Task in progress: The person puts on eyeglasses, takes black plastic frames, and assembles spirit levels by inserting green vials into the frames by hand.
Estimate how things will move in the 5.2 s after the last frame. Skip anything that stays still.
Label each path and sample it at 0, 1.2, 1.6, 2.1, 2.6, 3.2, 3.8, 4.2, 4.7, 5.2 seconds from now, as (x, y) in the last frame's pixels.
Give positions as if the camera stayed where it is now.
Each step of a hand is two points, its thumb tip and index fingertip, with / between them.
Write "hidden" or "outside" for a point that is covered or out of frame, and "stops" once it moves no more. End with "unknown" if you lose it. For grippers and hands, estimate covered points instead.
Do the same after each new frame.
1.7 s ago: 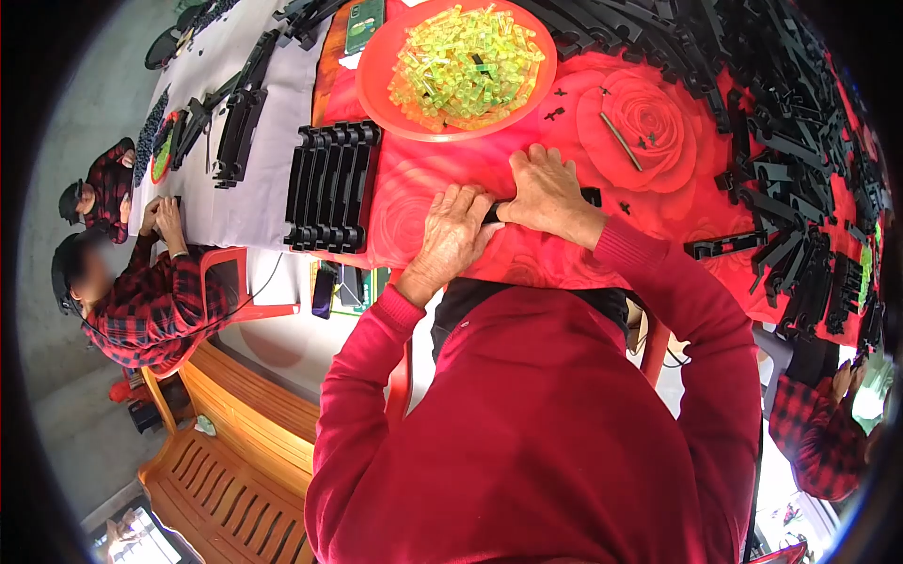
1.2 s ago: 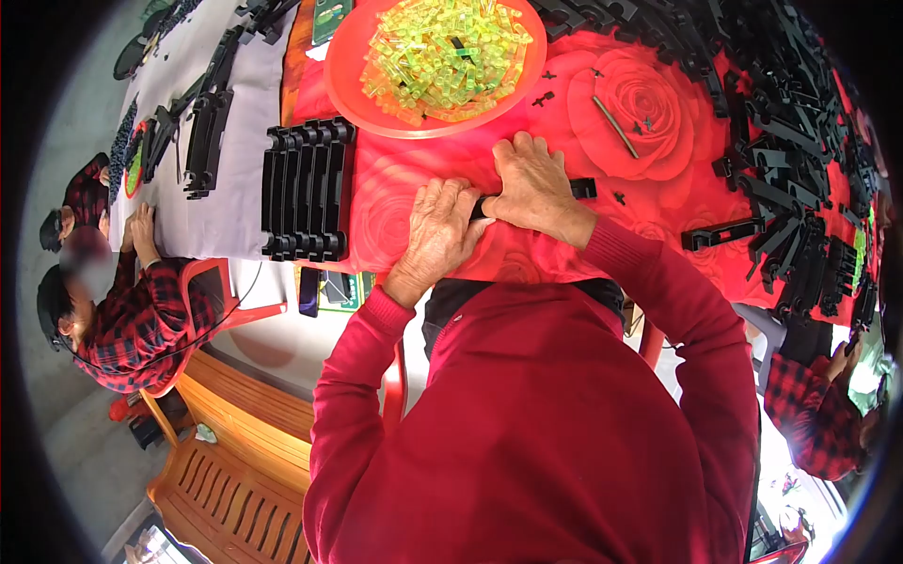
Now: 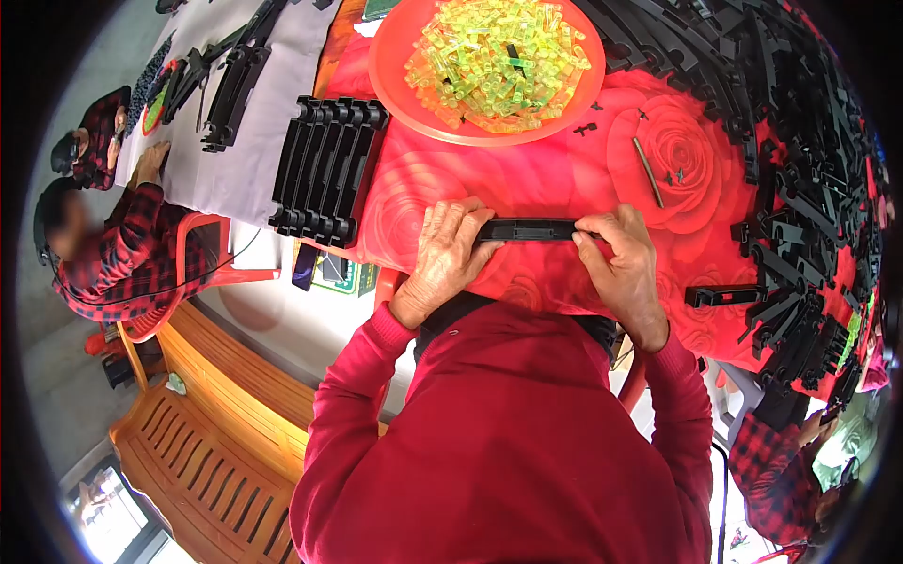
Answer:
black plastic level frame: (528, 230) (538, 228) (548, 226) (532, 229) (530, 230) (533, 230) (474, 231) (381, 182) (370, 173) (368, 175)
left hand: (496, 243)/(489, 212) (513, 262)/(514, 229) (505, 252)/(513, 232) (524, 246)/(523, 232) (531, 241)/(531, 227) (530, 242)/(530, 230) (460, 259)/(453, 247) (392, 189)/(378, 192) (382, 179)/(370, 183) (386, 183)/(363, 173)
right hand: (581, 236)/(583, 227) (542, 226)/(557, 231) (596, 214)/(608, 201) (559, 223)/(578, 208) (558, 227)/(573, 210) (561, 228)/(574, 211) (592, 212)/(595, 209) (558, 238)/(565, 238) (553, 238)/(555, 235) (650, 131)/(652, 132)

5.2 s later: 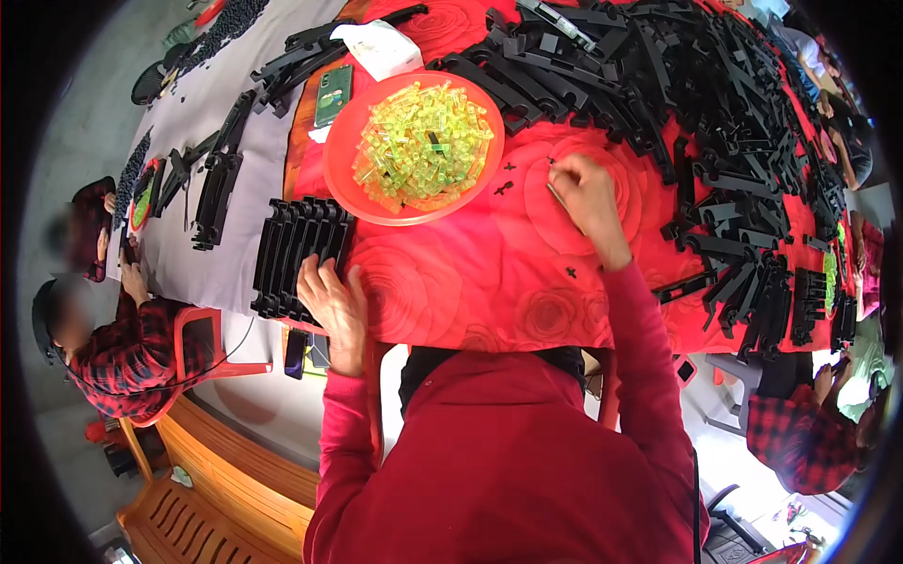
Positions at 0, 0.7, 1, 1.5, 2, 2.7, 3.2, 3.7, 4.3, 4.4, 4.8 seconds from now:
black plastic level frame: (557, 24) (530, 2) (604, 26) (531, 243) (453, 259) (423, 264) (418, 266) (429, 274) (434, 272) stops
green level vial: hidden hidden hidden hidden hidden hidden (430, 142) (465, 272) (457, 278) stops
left hand: (350, 267)/(331, 260) (443, 305)/(417, 269) (439, 301)/(416, 272) (461, 301)/(437, 266) (440, 285)/(425, 255) (439, 284)/(423, 257) (439, 285)/(422, 259) (440, 298)/(423, 275) (450, 300)/(441, 283) stops
right hand: (553, 173)/(556, 173) (535, 48)/(550, 33) (652, 20)/(667, 27) (633, 218)/(609, 219) (520, 232)/(526, 225) (435, 140)/(436, 134) (432, 139)/(428, 134) (482, 272)/(480, 263) (469, 277)/(468, 271) (469, 277)/(468, 271) (467, 283)/(469, 275)

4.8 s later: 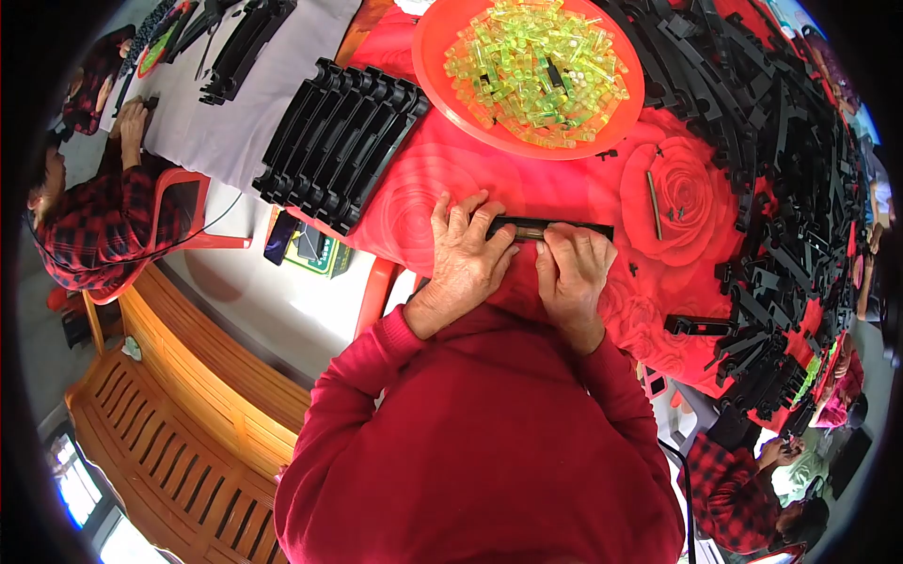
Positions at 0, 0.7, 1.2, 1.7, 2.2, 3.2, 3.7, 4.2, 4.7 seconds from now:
small black plastic cover: hidden hidden hidden hidden hidden hidden hidden (547, 152) (548, 212)
left hand: (509, 251)/(509, 232) (507, 244)/(515, 230) (510, 247)/(516, 234) (515, 244)/(516, 225) (509, 255)/(517, 234) (516, 250)/(525, 230) (512, 253)/(516, 232) (500, 198)/(499, 186) (534, 207)/(534, 207)
right hand: (541, 243)/(548, 235) (535, 247)/(541, 233) (558, 249)/(563, 227) (564, 247)/(563, 233) (543, 254)/(539, 233) (554, 74)/(564, 71) (550, 72)/(561, 66) (563, 158)/(566, 165) (562, 209)/(571, 217)

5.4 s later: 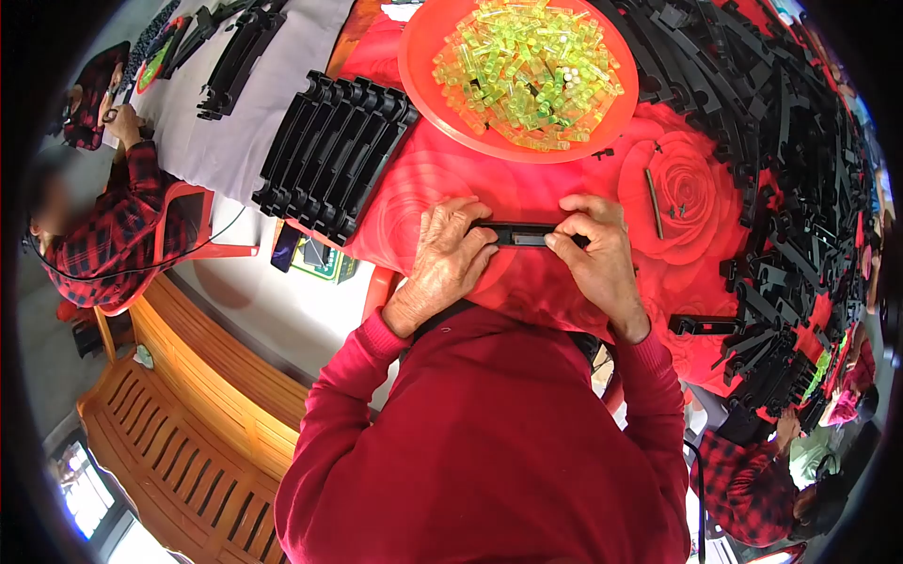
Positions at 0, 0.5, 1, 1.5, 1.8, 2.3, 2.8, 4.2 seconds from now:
left hand: (489, 251)/(489, 238) (489, 251)/(491, 239) (494, 254)/(496, 239) (500, 260)/(508, 244) (499, 262)/(509, 248) (497, 260)/(506, 239) (515, 239)/(510, 217) (520, 233)/(485, 207)
right hand: (552, 238)/(560, 237) (541, 237)/(552, 236) (544, 239)/(553, 233) (534, 237)/(552, 228) (529, 240)/(548, 227) (529, 237)/(546, 221) (532, 234)/(545, 220) (545, 230)/(553, 222)

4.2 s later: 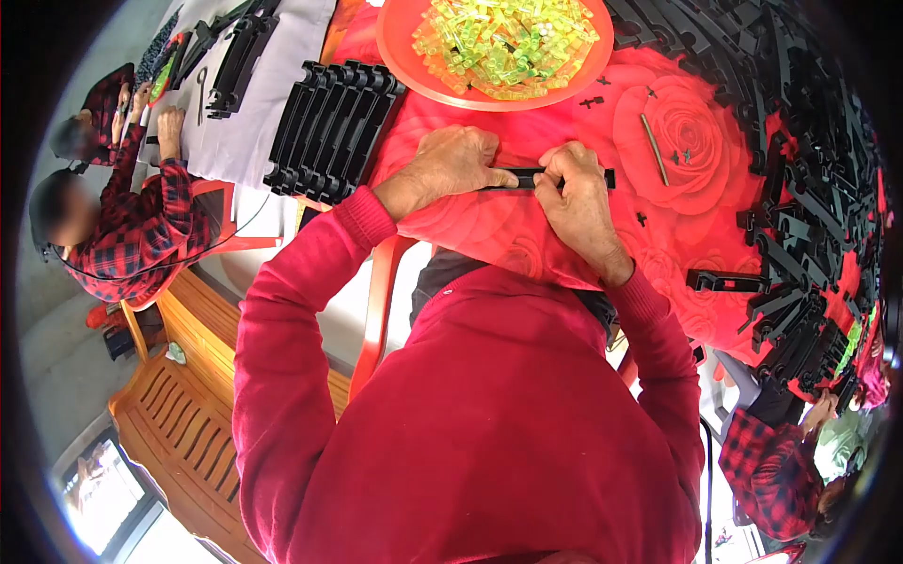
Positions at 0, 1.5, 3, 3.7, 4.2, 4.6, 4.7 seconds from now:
black plastic level frame: (528, 178) (537, 174) (541, 174) (546, 179) (537, 180) (493, 192) (418, 187)
small black plastic cover: (525, 180) (534, 178) (548, 179) hidden hidden hidden hidden
left hand: (514, 186)/(478, 165) (522, 184)/(482, 166) (540, 187)/(500, 164) (542, 187)/(508, 165) (533, 192)/(506, 163) (473, 221)/(461, 193) (410, 220)/(390, 202)
right hand: (538, 180)/(544, 171) (550, 176)/(550, 162) (570, 176)/(577, 160) (568, 177)/(571, 165) (587, 169)/(600, 158) (672, 415)/(667, 396) (711, 550)/outside

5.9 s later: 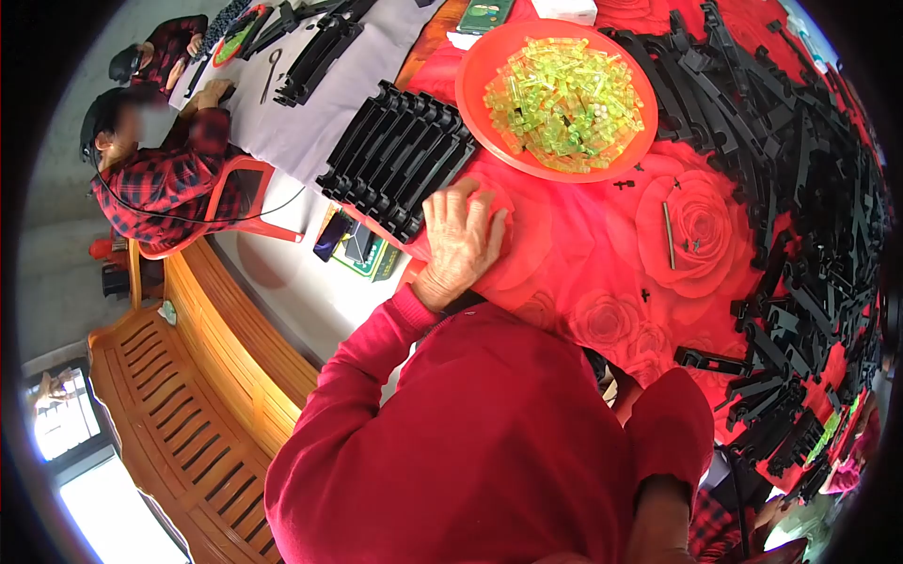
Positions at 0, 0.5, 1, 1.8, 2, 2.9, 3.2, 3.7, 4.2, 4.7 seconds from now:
black plastic level frame: hidden hidden hidden (663, 114) (556, 241) (544, 222) (540, 224) (539, 233) stops
left hand: (497, 213)/(489, 191) (536, 253)/(538, 241) (541, 271)/(543, 260) (518, 252)/(514, 234) (488, 251)/(455, 197) (519, 238)/(510, 199) (512, 239)/(507, 202) (503, 245)/(505, 216) (513, 257)/(491, 198) (505, 319)/(525, 287)
right hand: (681, 533)/(692, 543) (699, 510)/(711, 509) (690, 155)/(706, 132) (702, 205)/(721, 193) (625, 267)/(626, 253) (614, 161)/(613, 151) (571, 151)/(570, 138) (563, 147)/(571, 146) (561, 151)/(568, 148) (578, 205)/(572, 189)

